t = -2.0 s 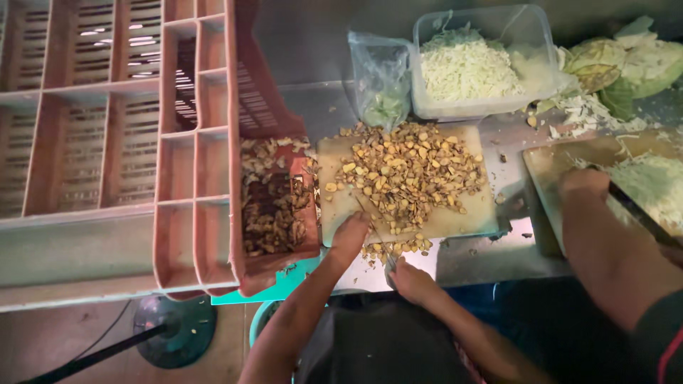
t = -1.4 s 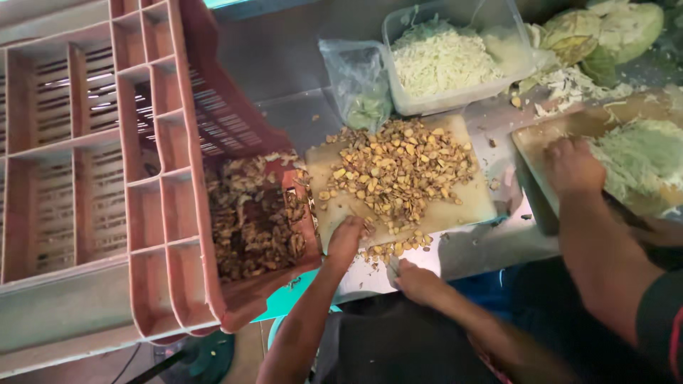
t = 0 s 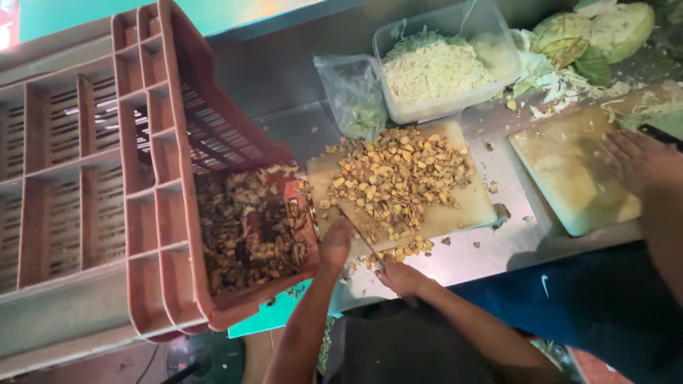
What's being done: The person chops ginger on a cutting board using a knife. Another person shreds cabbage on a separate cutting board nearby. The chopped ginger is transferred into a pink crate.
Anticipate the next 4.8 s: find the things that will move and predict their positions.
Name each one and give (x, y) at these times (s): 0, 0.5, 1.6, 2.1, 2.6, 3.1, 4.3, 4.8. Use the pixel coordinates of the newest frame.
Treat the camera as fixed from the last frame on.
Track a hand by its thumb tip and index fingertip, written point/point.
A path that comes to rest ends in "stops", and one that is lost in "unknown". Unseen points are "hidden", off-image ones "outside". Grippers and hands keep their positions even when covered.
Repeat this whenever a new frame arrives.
kitchen knife: (369, 246) (368, 232) (373, 245) (371, 245) (375, 241) (369, 233) (375, 242) (383, 254)
ginger root piece: (350, 227) (364, 230) (356, 229) hidden hidden hidden hidden hidden
left hand: (350, 233)/(353, 227) (362, 239)/(366, 230) (357, 237)/(360, 233) (346, 245)/(349, 231) (301, 206)/(282, 204) (301, 212)/(291, 200) (357, 250)/(358, 238) (360, 245)/(360, 224)
right hand: (382, 276)/(390, 268) (381, 264)/(386, 258) (382, 280)/(392, 273) (380, 279)/(390, 273) (392, 277)/(402, 272) (391, 268)/(402, 264) (388, 276)/(399, 268) (394, 282)/(406, 274)

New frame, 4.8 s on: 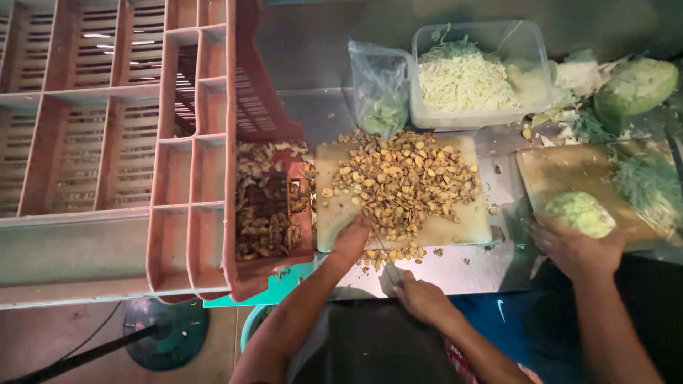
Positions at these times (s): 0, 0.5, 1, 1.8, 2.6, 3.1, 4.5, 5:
kitchen knife: (385, 254) (375, 238) (375, 246) (363, 235) (384, 251) (376, 230) (371, 237) (369, 244)
left hand: (364, 241)/(368, 220) (365, 233)/(366, 228) (362, 237)/(364, 231) (358, 238)/(362, 232) (363, 237)/(367, 234) (362, 234)/(367, 230) (355, 230)/(360, 222) (354, 232)/(361, 226)
right hand: (392, 283)/(404, 277) (387, 281)/(399, 276) (378, 279)/(388, 269) (373, 272)/(382, 266) (394, 280)/(405, 273) (390, 277)/(401, 271) (380, 273)/(392, 268) (375, 274)/(387, 270)

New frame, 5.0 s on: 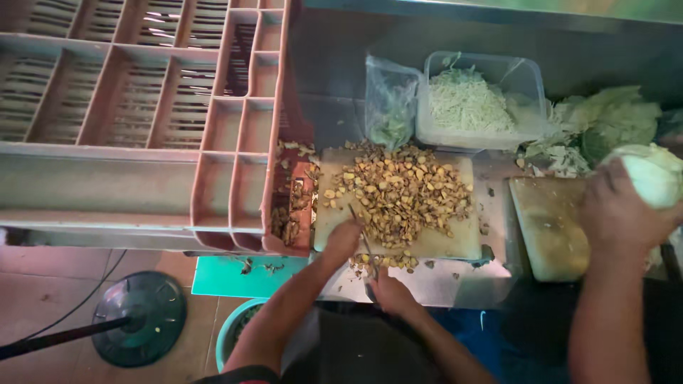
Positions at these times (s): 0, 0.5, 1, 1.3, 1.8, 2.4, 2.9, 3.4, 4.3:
kitchen knife: (366, 245) (373, 237) (372, 258) (369, 240) (369, 251) (404, 216) (414, 213) (395, 194) (392, 220)
left hand: (353, 231)/(360, 227) (354, 238)/(354, 233) (354, 232)/(357, 230) (356, 232)/(356, 230) (353, 233)/(357, 231) (357, 236)/(353, 215) (387, 192)/(365, 173) (317, 154)/(302, 156) (359, 223)/(368, 215)
right hand: (369, 274)/(381, 273) (375, 272)/(386, 274) (374, 288)/(385, 281) (372, 275)/(378, 271) (373, 288)/(383, 284) (398, 252)/(407, 249) (408, 249)/(410, 250) (403, 230)/(406, 228) (393, 256)/(397, 257)

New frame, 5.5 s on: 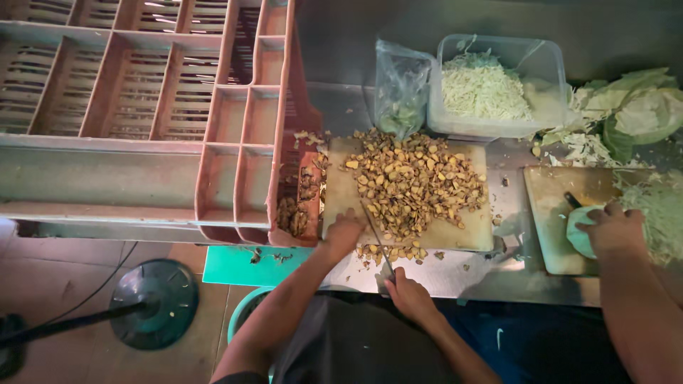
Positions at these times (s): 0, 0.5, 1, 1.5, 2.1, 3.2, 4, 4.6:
kitchen knife: (379, 241) (371, 239) (370, 236) (360, 234) (373, 228) (376, 248) (360, 222) (373, 229)
right hand: (385, 280)/(396, 277) (379, 278)/(391, 271) (374, 277)/(383, 268) (370, 270)/(380, 259) (377, 264)/(387, 256) (376, 270)/(384, 259) (365, 263)/(374, 260) (376, 267)/(386, 268)

